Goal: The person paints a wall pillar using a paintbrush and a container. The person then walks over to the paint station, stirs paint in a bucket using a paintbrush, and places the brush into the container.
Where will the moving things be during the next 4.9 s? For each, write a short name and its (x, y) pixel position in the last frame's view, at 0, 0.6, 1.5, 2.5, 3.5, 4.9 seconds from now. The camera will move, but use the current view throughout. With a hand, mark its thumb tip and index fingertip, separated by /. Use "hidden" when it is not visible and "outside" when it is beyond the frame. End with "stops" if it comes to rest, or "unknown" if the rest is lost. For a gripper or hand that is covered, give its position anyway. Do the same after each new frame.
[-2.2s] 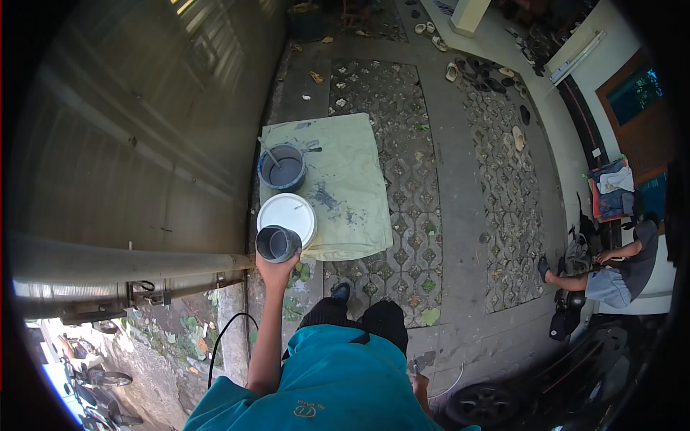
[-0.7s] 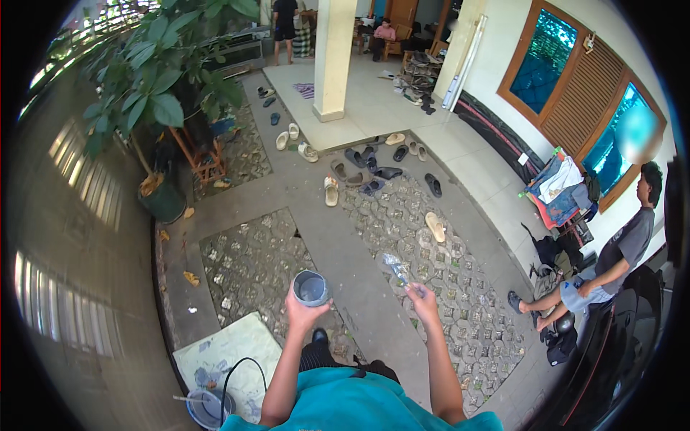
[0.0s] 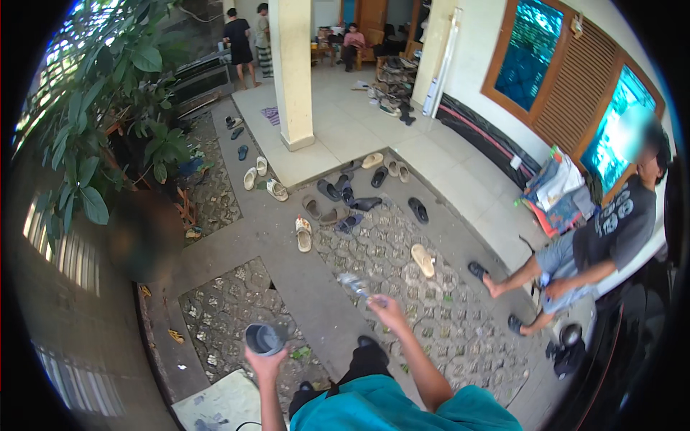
small gray paint container: (265, 338) (312, 403) outside (455, 425) outside (486, 335)
paintbrush with red-tipped wooden handle: (359, 290) (320, 308) outside (358, 367) outside (531, 348)
left hand: (286, 347)/(261, 332) (331, 392)/(299, 413) outside (449, 413)/outside outside (487, 352)/(490, 326)
right hand: (368, 304)/(372, 300) (337, 306)/(337, 305) outside (363, 354)/(363, 352) outside (528, 366)/(526, 365)

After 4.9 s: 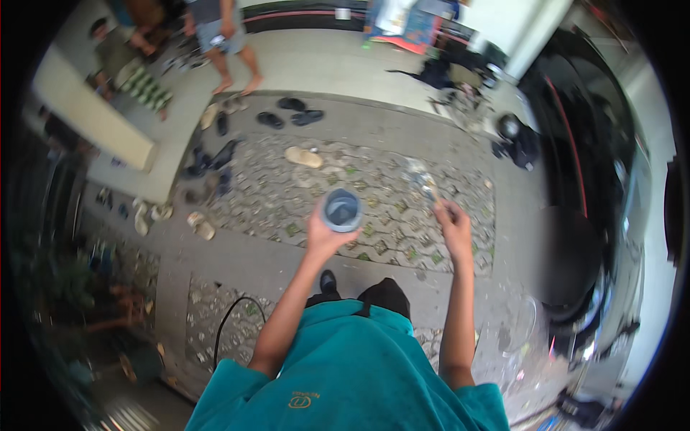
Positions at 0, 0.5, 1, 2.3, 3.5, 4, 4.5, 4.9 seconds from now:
small gray paint container: (342, 210) (309, 233) (322, 332) outside outside outside outside outside
paintbrush with red-tipped wooden handle: (427, 184) (383, 189) (334, 247) outside (385, 414) (419, 402) (442, 423) outside
left hand: (359, 227)/(340, 198) (333, 242)/(300, 224) (344, 325)/(308, 330) outside outside outside outside outside
right hand: (436, 208)/(437, 205) (403, 206)/(401, 204) (364, 249)/(359, 241) outside (387, 410)/(389, 408) (426, 397)/(429, 392) (449, 419)/(452, 416) (450, 428)/(452, 426)

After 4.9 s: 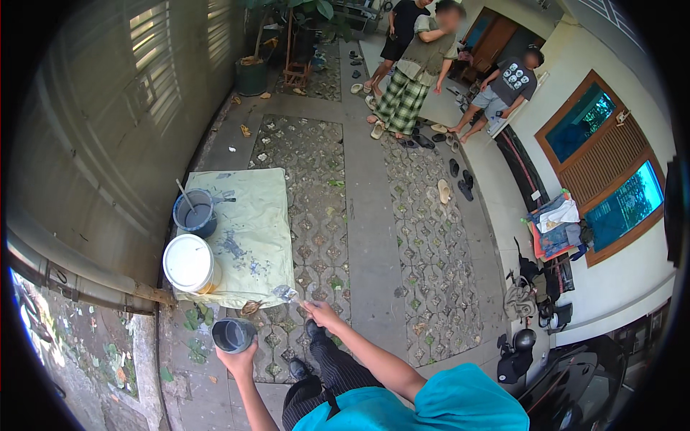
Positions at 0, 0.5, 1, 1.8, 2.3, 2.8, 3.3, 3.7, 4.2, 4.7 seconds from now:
small gray paint container: (234, 335) (237, 275) (237, 249) (192, 223) (182, 239) (178, 238) (180, 245) stops
paintbrush with red-tipped wooden handle: (293, 297) (302, 247) (279, 235) (246, 221) (218, 215) (195, 213) (179, 222) (184, 215) (193, 211) (206, 218)
left hand: (253, 338)/(230, 329) (258, 281)/(231, 268) (255, 256)/(234, 242) (204, 238)/(191, 216) (196, 254)/(184, 232) (191, 253)/(178, 232) (193, 259)/(180, 237) (187, 261)/(173, 237) (190, 260)/(173, 232) (188, 260)/(173, 231)
right hand: (305, 302)/(302, 309) (309, 259)/(305, 261) (282, 252)/(282, 249) (244, 242)/(252, 238) (223, 234)/(231, 230) (208, 226)/(215, 215) (188, 214)/(200, 207) (187, 206)/(196, 196) (206, 189)/(218, 184) (222, 195)/(235, 193)

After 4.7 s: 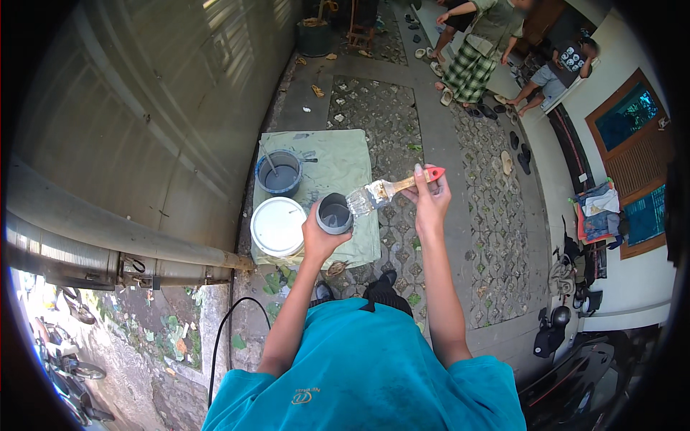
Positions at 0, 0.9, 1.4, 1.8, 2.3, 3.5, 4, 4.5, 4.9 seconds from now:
small gray paint container: (334, 213) (335, 218) (369, 221) (373, 224) (375, 218) (257, 235) (248, 242) (248, 240) (253, 256)
paintbrush with red-tipped wooden handle: (391, 189) (426, 209) (451, 210) (452, 199) (446, 172) (351, 108) (342, 145) (345, 98) (336, 205)
left hand: (350, 230)/(329, 200) (349, 234)/(332, 209) (381, 236)/(367, 211) (388, 236)/(368, 215) (394, 226)/(371, 211) (273, 247)/(252, 225) (265, 251)/(245, 235) (266, 247)/(245, 233) (272, 261)/(250, 250)
right hand: (419, 169)/(423, 166) (444, 196)/(450, 195) (459, 199)/(463, 199) (451, 197)/(456, 196) (446, 171)/(449, 168) (356, 146)/(356, 137) (342, 174)/(340, 172) (345, 133)/(343, 129) (344, 224)/(339, 225)

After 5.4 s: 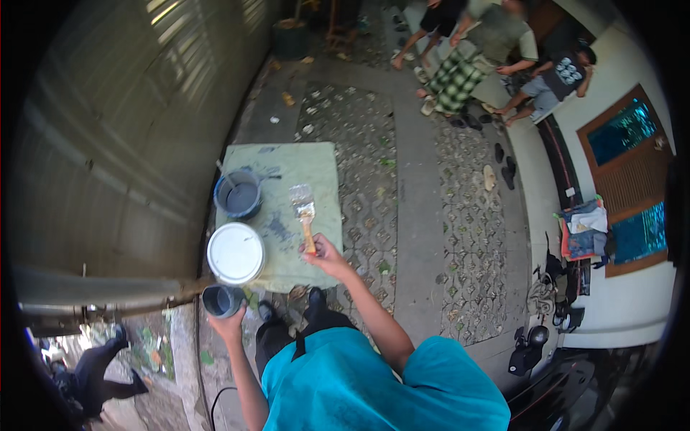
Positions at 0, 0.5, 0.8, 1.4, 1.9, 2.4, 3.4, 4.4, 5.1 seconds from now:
small gray paint container: (222, 301) (244, 294) (234, 308) (227, 316) (229, 316) (231, 310) (288, 332) (386, 354) (427, 324)
paintbrush with red-tipped wooden handle: (306, 218) (335, 221) (359, 258) (331, 261) (332, 266) (336, 261) (336, 244) (383, 223) (392, 217)
left hand: (243, 302)/(221, 292) (266, 298)/(242, 286) (255, 309)/(232, 301) (249, 316)/(226, 309) (251, 315)/(230, 308) (253, 310)/(227, 300) (309, 324)/(283, 326) (392, 337)/(379, 357) (430, 306)/(421, 325)
right hand: (303, 256)/(305, 244) (341, 255)/(337, 237) (354, 278)/(356, 275) (333, 275)/(333, 280) (333, 278)/(333, 281) (336, 273)/(335, 277) (349, 251)/(342, 257) (391, 223)/(391, 228) (400, 217)/(401, 221)

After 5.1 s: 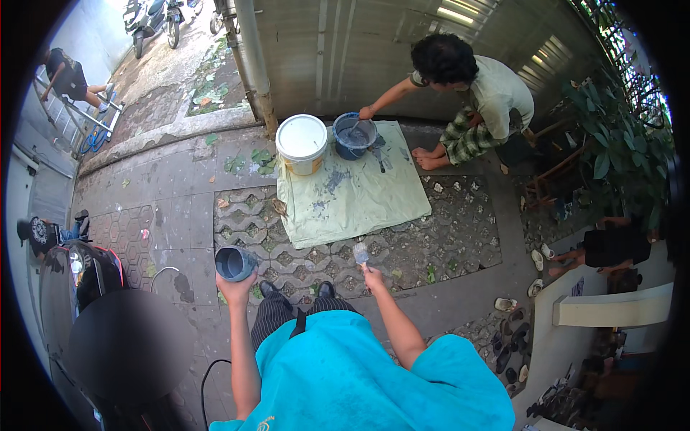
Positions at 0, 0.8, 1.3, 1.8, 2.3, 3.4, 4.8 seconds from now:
small gray paint container: (235, 264) (230, 193) (227, 186) (277, 210) (287, 206) (300, 209) (319, 145)
paintbrush with red-tipped wooden handle: (362, 259) (316, 191) (311, 162) (308, 144) (308, 133) (315, 124) (320, 113)
left hand: (254, 270)/(234, 257) (246, 198)/(229, 189) (244, 181)/(220, 182) (294, 203)/(274, 210) (301, 204)/(277, 202) (312, 207)/(290, 206) (331, 146)/(311, 138)
right hand: (363, 267)/(361, 271) (337, 217)/(335, 222) (328, 181)/(329, 176) (325, 156)/(326, 161) (320, 142)/(323, 145) (323, 136)/(327, 135) (382, 145)/(378, 149)

